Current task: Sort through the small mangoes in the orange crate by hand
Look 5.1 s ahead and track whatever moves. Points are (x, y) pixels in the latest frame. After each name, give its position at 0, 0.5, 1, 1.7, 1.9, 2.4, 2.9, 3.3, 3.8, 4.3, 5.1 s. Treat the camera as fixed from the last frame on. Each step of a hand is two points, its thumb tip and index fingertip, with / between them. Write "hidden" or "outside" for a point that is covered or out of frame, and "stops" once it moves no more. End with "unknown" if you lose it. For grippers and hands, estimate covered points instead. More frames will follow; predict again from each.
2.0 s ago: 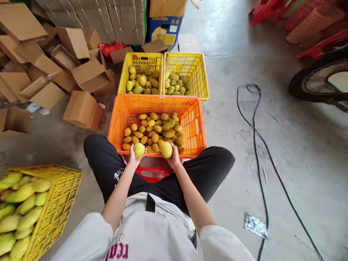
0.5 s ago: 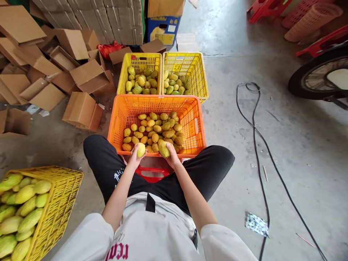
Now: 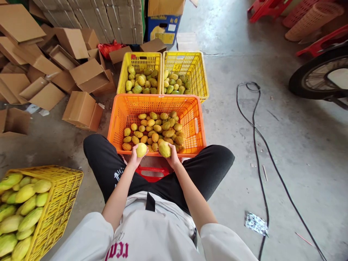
right hand: (167, 143)/(162, 143) (168, 143)/(162, 144) (166, 144)/(165, 143) (169, 142)/(163, 143) (168, 142)/(164, 142) (166, 144)/(166, 143) (172, 142)/(165, 144) (174, 141)/(167, 142) (168, 143)/(164, 144) (170, 143)/(165, 143) (167, 143)/(164, 144)

